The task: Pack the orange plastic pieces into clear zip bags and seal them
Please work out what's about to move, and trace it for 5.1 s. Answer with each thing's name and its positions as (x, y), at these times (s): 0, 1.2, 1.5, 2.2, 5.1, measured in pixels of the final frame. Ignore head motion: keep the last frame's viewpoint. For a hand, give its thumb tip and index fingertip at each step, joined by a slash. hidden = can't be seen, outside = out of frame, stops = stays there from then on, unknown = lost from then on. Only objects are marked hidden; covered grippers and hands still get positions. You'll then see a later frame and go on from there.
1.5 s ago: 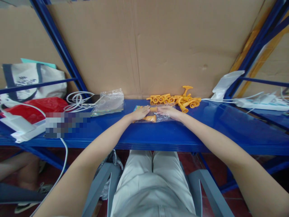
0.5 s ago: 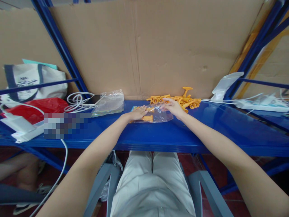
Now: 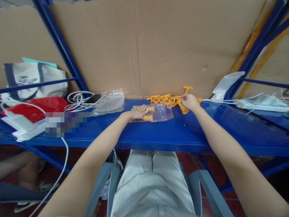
orange T-shaped plastic piece: (182, 107) (174, 107) (175, 97) (165, 109) (161, 106)
right hand: (182, 99)/(179, 98) (178, 107)/(177, 105) (179, 100)/(179, 99) (171, 107)/(168, 110) (167, 108)/(164, 107)

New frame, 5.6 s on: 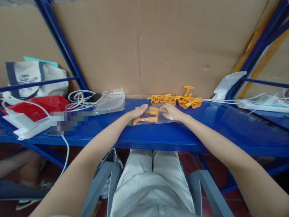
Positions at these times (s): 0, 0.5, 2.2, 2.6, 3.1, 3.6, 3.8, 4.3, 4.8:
clear zip bag with colorful printed strip: (151, 116) (151, 115) (152, 114) (151, 114) (150, 112) (150, 112) (150, 111) (148, 110) (147, 109)
left hand: (146, 105)/(148, 104) (146, 101)/(144, 102) (146, 102)/(147, 102) (150, 109)/(149, 104) (149, 108)/(148, 103) (150, 109)/(150, 104) (150, 109)/(150, 105) (145, 107)/(146, 104) (141, 103)/(139, 100)
right hand: (164, 113)/(159, 109) (164, 113)/(161, 105) (160, 112)/(162, 109) (160, 112)/(159, 107) (158, 112)/(159, 109) (158, 111)/(155, 108) (161, 104)/(158, 103) (189, 103)/(187, 100) (190, 105)/(188, 102)

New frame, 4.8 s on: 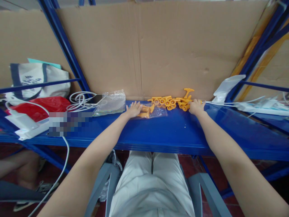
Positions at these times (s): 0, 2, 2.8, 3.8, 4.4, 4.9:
orange T-shaped plastic piece: (197, 104) (165, 110) (160, 114) (151, 111) hidden hidden
left hand: (142, 104)/(139, 102) (149, 110)/(147, 105) (152, 110)/(146, 103) (140, 102)/(139, 102) (140, 106)/(139, 102) (141, 107)/(140, 103)
right hand: (190, 107)/(188, 104) (165, 112)/(161, 110) (162, 114)/(157, 112) unknown

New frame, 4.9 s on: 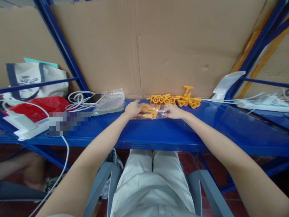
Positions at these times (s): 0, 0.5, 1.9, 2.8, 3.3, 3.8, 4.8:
orange T-shaped plastic piece: (187, 91) (187, 91) (192, 91) (174, 102) (166, 111) (163, 108) (161, 110)
right hand: (163, 113)/(158, 113) (164, 111)/(159, 112) (189, 92)/(189, 86) (173, 107)/(172, 108) (173, 111)/(167, 111) (169, 109)/(166, 108) (163, 111)/(163, 111)

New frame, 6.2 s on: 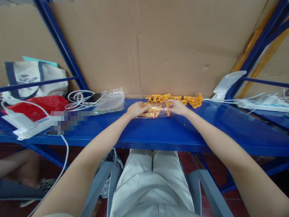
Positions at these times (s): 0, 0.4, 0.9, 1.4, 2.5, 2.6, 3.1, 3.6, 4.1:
clear zip bag with colorful printed strip: (151, 111) (151, 111) (151, 112) (150, 112) (150, 112) (149, 113) (153, 120) (153, 120) (157, 121)
orange T-shaped plastic piece: (161, 110) (160, 109) (156, 109) (155, 109) hidden hidden hidden hidden hidden
left hand: (150, 105)/(144, 103) (146, 102)/(143, 103) stops
right hand: (164, 109)/(164, 103) (161, 106)/(163, 107) (160, 109)/(161, 109) (159, 108)/(163, 111) (163, 107)/(164, 111) (164, 110)/(164, 111) (168, 105)/(169, 106) (167, 108)/(173, 113) (169, 106)/(169, 107)

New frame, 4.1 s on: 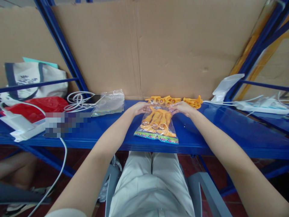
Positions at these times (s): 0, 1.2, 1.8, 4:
left hand: (151, 106)/(150, 106) (145, 109)/(151, 111) (151, 103)/(155, 107) (148, 101)/(153, 96)

